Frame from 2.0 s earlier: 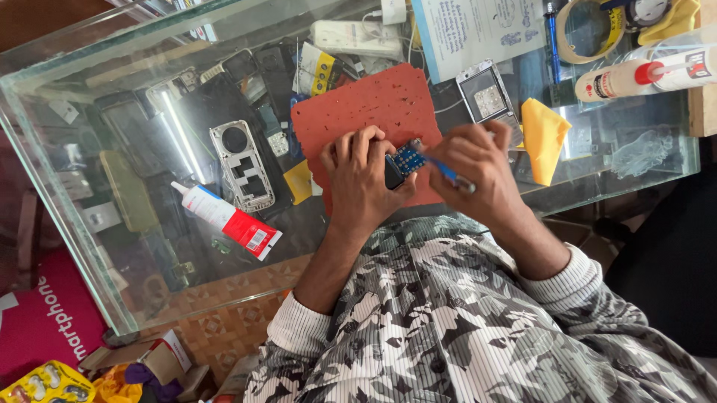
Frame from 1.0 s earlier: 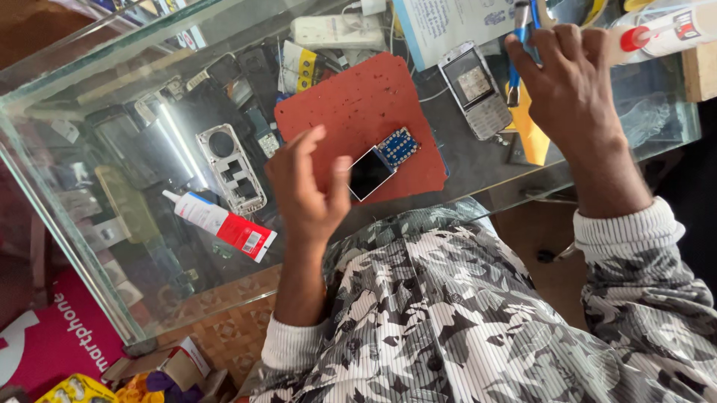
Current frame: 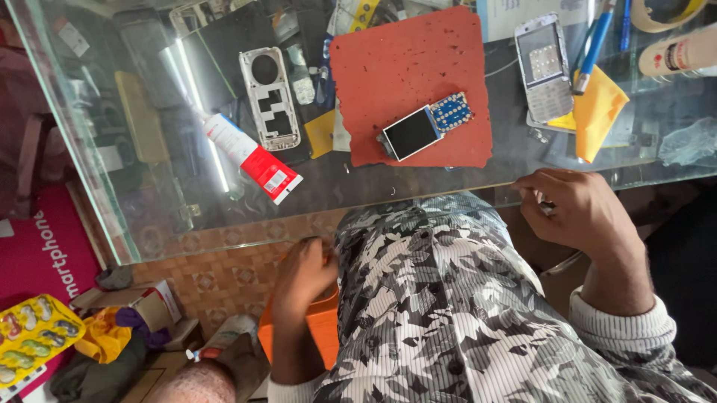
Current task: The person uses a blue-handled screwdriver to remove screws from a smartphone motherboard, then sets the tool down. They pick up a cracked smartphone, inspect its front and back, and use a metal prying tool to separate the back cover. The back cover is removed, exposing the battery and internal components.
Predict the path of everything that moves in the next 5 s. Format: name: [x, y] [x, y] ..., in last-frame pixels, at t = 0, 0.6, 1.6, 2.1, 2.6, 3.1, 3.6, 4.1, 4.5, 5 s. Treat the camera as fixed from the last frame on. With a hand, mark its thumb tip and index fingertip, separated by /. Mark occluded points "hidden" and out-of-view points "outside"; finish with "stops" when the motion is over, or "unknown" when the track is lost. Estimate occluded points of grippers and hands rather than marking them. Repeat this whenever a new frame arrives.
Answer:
blue phone circuit board with small screen: [426, 127] [426, 127] [426, 127] [426, 127] [322, 95] [268, 23] [262, 36] [275, 61] [271, 66] [260, 66]
blue-handled screwdriver-like tool: hidden hidden [266, 358] [354, 226] [400, 177] [369, 101] [352, 110] [359, 133] stops
left hand: [337, 248]/[327, 245] [333, 117]/[303, 90] [252, 366]/[270, 360] [355, 264]/[354, 223] [342, 110]/[319, 57] [284, 13]/outside [276, 28]/[289, 25] [289, 54]/[300, 51] [283, 59]/[296, 56] [277, 62]/[290, 61]
right hand: [524, 197]/[519, 186] [508, 258]/[511, 250] [373, 284]/[396, 277] [345, 229]/[342, 196] [392, 163]/[394, 136] [362, 121]/[370, 51] [347, 127]/[354, 63] [354, 149]/[362, 92] stops

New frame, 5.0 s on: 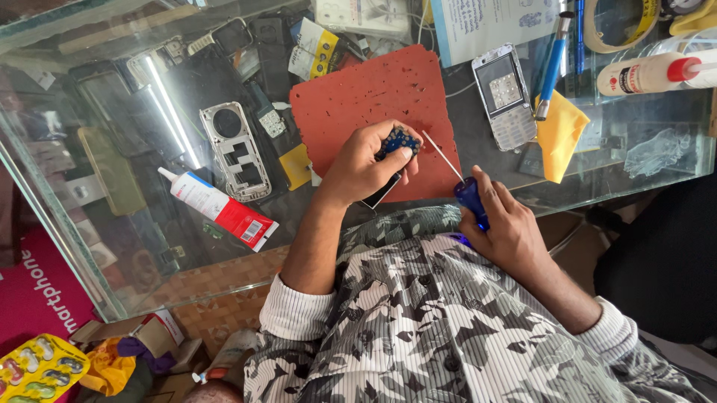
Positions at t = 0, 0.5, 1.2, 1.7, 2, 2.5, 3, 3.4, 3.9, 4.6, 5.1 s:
blue phone circuit board with small screen: [391, 153] [413, 175] [417, 197] [413, 200] [408, 203] [447, 220] [490, 259] [490, 242] [507, 227] [509, 233] [517, 256]
blue-handled screwdriver-like tool: [472, 201] [481, 230] [474, 245] [469, 248] [464, 251] [525, 281] [600, 334] [591, 306] [595, 285] [599, 294] [607, 323]
left hand: [409, 150]/[418, 147] [421, 173]/[434, 159] [431, 189]/[437, 185] [427, 192]/[434, 190] [422, 195]/[428, 194] [467, 221]/[469, 196] [504, 247]/[513, 230] [504, 232]/[510, 217] [523, 223]/[527, 210] [527, 228]/[531, 216] [534, 251]/[539, 241]
right hand: [466, 213]/[479, 168] [473, 238]/[486, 194] [465, 251]/[477, 208] [463, 254]/[474, 210] [459, 257]/[470, 214] [501, 279]/[519, 231] [562, 325]/[580, 281] [564, 302]/[582, 267] [569, 284]/[587, 250] [573, 290]/[592, 260] [579, 310]/[597, 286]

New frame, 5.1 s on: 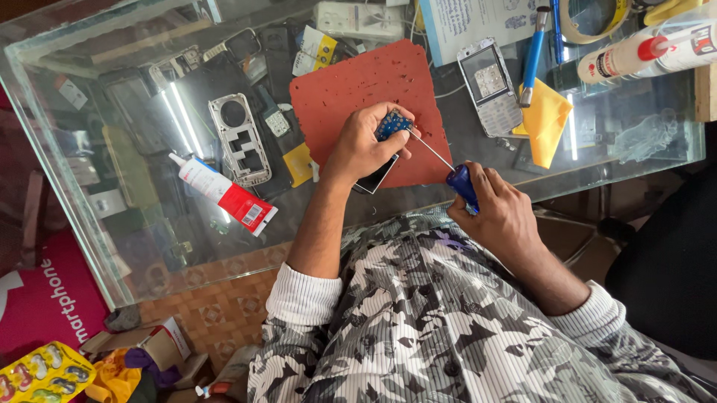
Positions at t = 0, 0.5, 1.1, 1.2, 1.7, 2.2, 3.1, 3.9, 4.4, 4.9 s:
blue phone circuit board with small screen: [388, 138] [381, 167] [298, 355] [259, 340] [137, 259] [127, 256] stops
blue-handled screwdriver-like tool: [464, 186] [497, 211] [505, 139] [492, 120] [421, 197] stops
dark blue smartphone with cracked screen: hidden hidden hidden hidden hidden hidden [293, 304] [284, 320] [279, 307] [274, 319]
left hand: [404, 132]/[410, 122] [392, 159]/[397, 137] [301, 338]/[306, 310] [260, 316]/[254, 297] [136, 243]/[114, 227] [194, 288]/[183, 283] [272, 334]/[305, 285] [286, 324]/[303, 272] [221, 292]/[290, 255] [233, 277]/[318, 297]
right hand: [459, 197]/[468, 163] [484, 213]/[494, 178] [518, 138]/[541, 105] [512, 130]/[529, 98] [392, 108]/[405, 87] unknown

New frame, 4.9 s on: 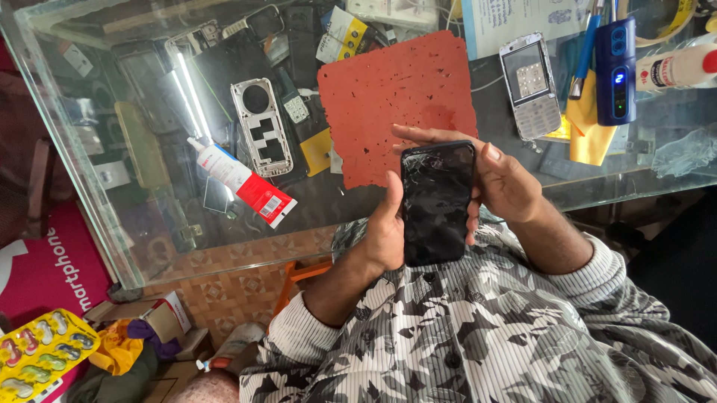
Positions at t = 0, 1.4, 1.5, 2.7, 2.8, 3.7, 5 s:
dark blue smartphone with cracked screen: [437, 203] [296, 302] [294, 307] [281, 326] [293, 318] [408, 215] [401, 145]
red rubber work mat: [397, 107] hidden hidden hidden hidden [404, 107] [343, 92]
left hand: [386, 169]/[466, 192] [248, 290]/[302, 279] [246, 292]/[297, 283] [241, 322]/[306, 292] [252, 311]/[320, 287] [346, 185]/[426, 187] [346, 112]/[429, 120]
right hand: [491, 143]/[413, 138] [336, 289]/[319, 253] [331, 296]/[315, 255] [291, 303]/[274, 275] [308, 293]/[291, 265] [435, 154]/[451, 98] [462, 121]/[450, 90]

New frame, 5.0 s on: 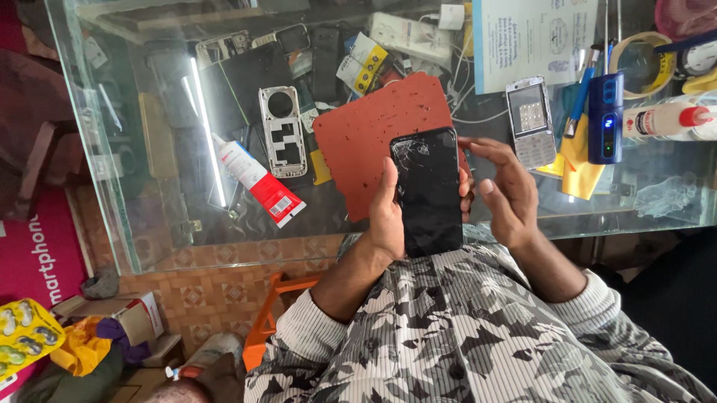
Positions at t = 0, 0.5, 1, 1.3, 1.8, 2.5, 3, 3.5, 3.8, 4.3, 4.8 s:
left hand: [380, 156]/[456, 174] [392, 168]/[460, 178] [384, 161]/[456, 173] [384, 157]/[455, 167] [381, 153]/[455, 167] [385, 160]/[461, 172] [388, 166]/[463, 173] [388, 159]/[466, 169] [388, 161]/[465, 173] [386, 154]/[468, 168] [380, 158]/[451, 177]
right hand: [485, 178]/[475, 147] [482, 194]/[472, 166] [475, 190]/[464, 160] [479, 187]/[465, 157] [478, 186]/[464, 155] [485, 189]/[470, 160] [491, 191]/[475, 162] [492, 188]/[475, 158] [489, 189]/[475, 159] [497, 179]/[465, 149] [466, 183]/[433, 167]

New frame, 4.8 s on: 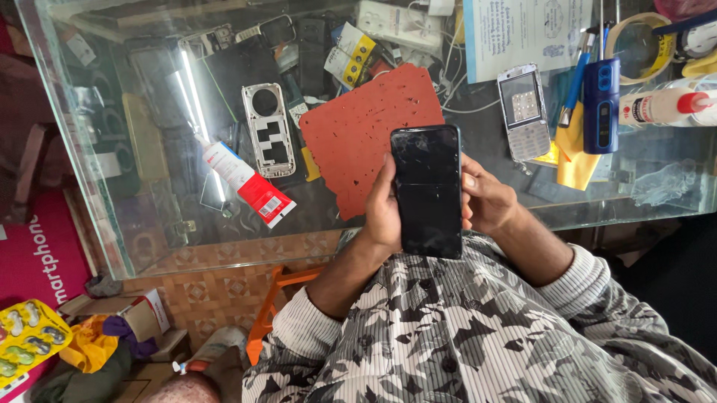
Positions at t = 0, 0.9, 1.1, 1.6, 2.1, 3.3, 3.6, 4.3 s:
dark blue smartphone with cracked screen: [428, 191] [421, 188] [422, 189] [419, 185] [422, 182] [432, 190] [428, 193] [413, 174]
left hand: [380, 154]/[452, 172] [376, 154]/[442, 166] [378, 154]/[443, 167] [370, 158]/[438, 167] [419, 188]/[427, 155] [400, 187]/[403, 149] [396, 175]/[403, 181] [393, 183]/[415, 149]
right hand: [467, 177]/[433, 162] [459, 175]/[429, 168] [459, 176]/[428, 166] [475, 158]/[431, 147] [443, 195]/[435, 139] [469, 158]/[449, 143] [462, 165]/[447, 152] [445, 167]/[437, 154]

